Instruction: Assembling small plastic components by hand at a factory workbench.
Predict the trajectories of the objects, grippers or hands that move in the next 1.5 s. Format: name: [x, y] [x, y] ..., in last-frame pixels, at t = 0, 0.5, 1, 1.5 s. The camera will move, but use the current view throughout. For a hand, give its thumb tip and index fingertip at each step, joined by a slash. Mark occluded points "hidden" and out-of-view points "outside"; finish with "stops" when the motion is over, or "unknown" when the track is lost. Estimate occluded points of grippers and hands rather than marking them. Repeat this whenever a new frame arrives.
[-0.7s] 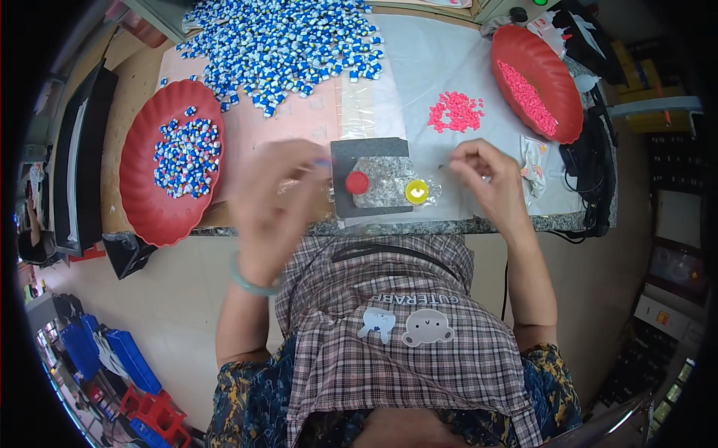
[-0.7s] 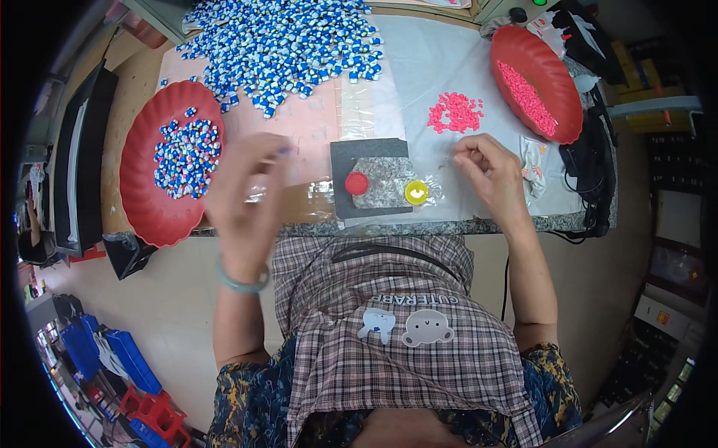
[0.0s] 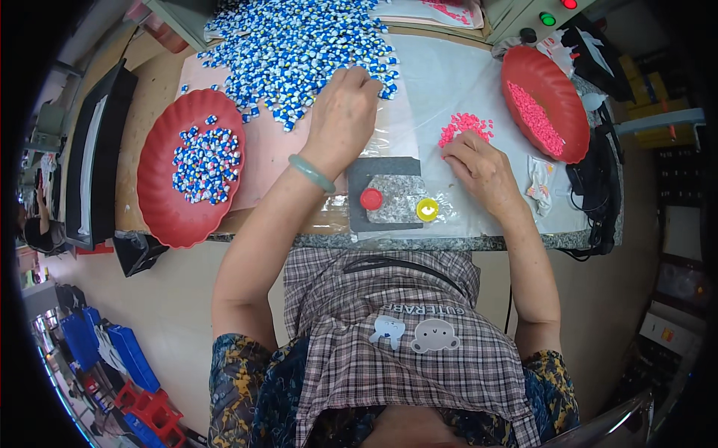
small blue and white plastic piece: hidden hidden [386, 142] [387, 156]
left hand: [372, 96]/[377, 89] [368, 101]/[373, 99] [389, 152]/[392, 138] [384, 161]/[392, 147]

